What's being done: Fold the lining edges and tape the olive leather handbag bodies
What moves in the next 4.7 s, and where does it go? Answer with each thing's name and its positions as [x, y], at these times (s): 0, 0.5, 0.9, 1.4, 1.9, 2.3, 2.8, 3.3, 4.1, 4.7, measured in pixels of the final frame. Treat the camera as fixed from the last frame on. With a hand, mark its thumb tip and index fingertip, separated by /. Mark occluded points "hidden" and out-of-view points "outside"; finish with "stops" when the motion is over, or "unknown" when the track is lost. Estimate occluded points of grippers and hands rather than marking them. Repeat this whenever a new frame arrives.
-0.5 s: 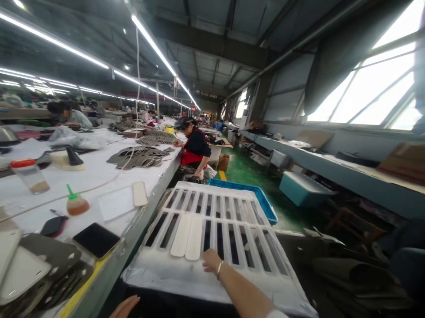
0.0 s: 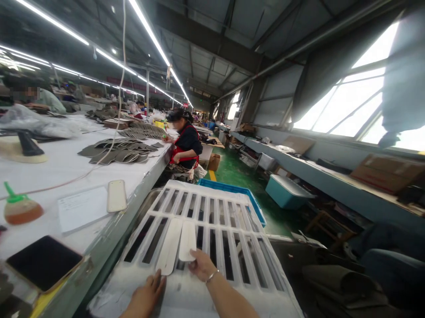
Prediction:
cream oblong panel with olive lining pocket: [187, 240] [198, 220] [220, 255] outside outside outside outside outside outside outside
left hand: [146, 295]/[165, 277] [162, 307]/[169, 283] [153, 263]/[161, 235] unknown
right hand: [185, 247]/[183, 253] [202, 233]/[200, 239] [269, 307]/[247, 296] unknown

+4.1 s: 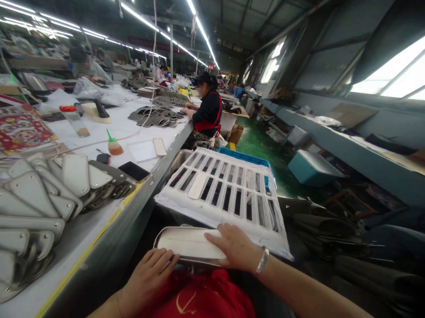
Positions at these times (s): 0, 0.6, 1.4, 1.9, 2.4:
olive leather handbag body: [190, 252] [188, 252] [191, 250] [194, 251] [201, 243]
left hand: [162, 268]/[178, 258] [161, 269]/[169, 268] [192, 273]/[205, 249] [195, 270]/[216, 252] [190, 261]/[217, 250]
right hand: [217, 263]/[206, 236] [215, 265]/[204, 235] [215, 268]/[210, 234] [235, 263]/[226, 249] [240, 251]/[231, 240]

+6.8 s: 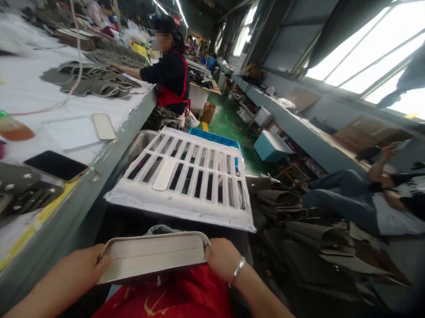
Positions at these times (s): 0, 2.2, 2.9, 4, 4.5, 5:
right hand: [208, 247]/[210, 256] [207, 247]/[209, 256] [204, 243]/[205, 252] [99, 312]/[109, 263] [197, 253]/[205, 246] [207, 247]/[209, 254]

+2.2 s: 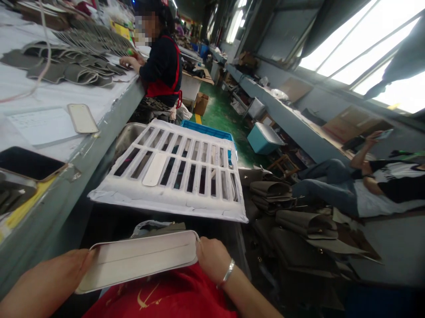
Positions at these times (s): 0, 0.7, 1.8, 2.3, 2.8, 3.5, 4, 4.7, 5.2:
olive leather handbag body: [139, 262] [144, 256] [146, 258] [140, 262] [145, 255] [148, 253] stops
cream oblong panel with olive lining pocket: [139, 260] [144, 252] [146, 255] [140, 259] [146, 252] [149, 250] stops
right hand: [198, 242]/[201, 250] [195, 237]/[197, 246] outside/[90, 267] [187, 249]/[195, 241] [198, 241]/[200, 248] [195, 238]/[199, 247] stops

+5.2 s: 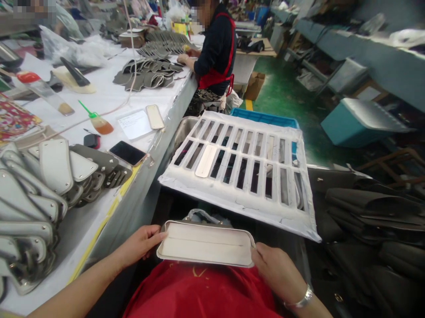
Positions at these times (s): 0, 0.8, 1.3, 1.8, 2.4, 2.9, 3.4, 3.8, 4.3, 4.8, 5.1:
olive leather handbag body: [206, 246] [196, 254] [195, 251] [193, 250] [202, 248] [202, 245] [197, 250] [202, 257] [203, 258] [205, 257] [204, 255]
cream oblong panel with olive lining pocket: [206, 244] [196, 251] [195, 248] [193, 248] [202, 246] [202, 243] [197, 249] [201, 254] [203, 255] stops
left hand: [168, 233]/[157, 244] [230, 275]/[247, 261] [230, 269]/[245, 258] [230, 283]/[245, 258] [161, 225]/[160, 227] [168, 230]/[156, 232] unknown
right hand: [254, 247]/[259, 262] [259, 257]/[258, 263] [255, 252]/[259, 264] [254, 251]/[256, 255] [244, 247]/[253, 258] [240, 244]/[250, 254] [249, 250]/[253, 246] [247, 242]/[237, 236] [248, 241]/[237, 236] [242, 238]/[238, 241] [238, 242]/[232, 236]

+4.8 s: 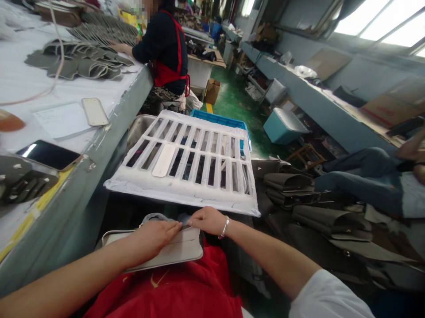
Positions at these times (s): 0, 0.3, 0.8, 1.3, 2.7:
olive leather handbag body: [153, 250] [153, 249] [147, 250] [143, 249] [150, 247]
cream oblong panel with olive lining pocket: [154, 248] [154, 247] [147, 248] [143, 248] [150, 245]
left hand: [165, 237]/[181, 226] [167, 234]/[181, 225] [150, 236]/[172, 227] [136, 236]/[158, 227] [86, 252]/[116, 231]
right hand: [190, 223]/[188, 226] [186, 228]/[183, 224] [180, 226]/[175, 224] [161, 228]/[157, 226] [116, 231]/[113, 231]

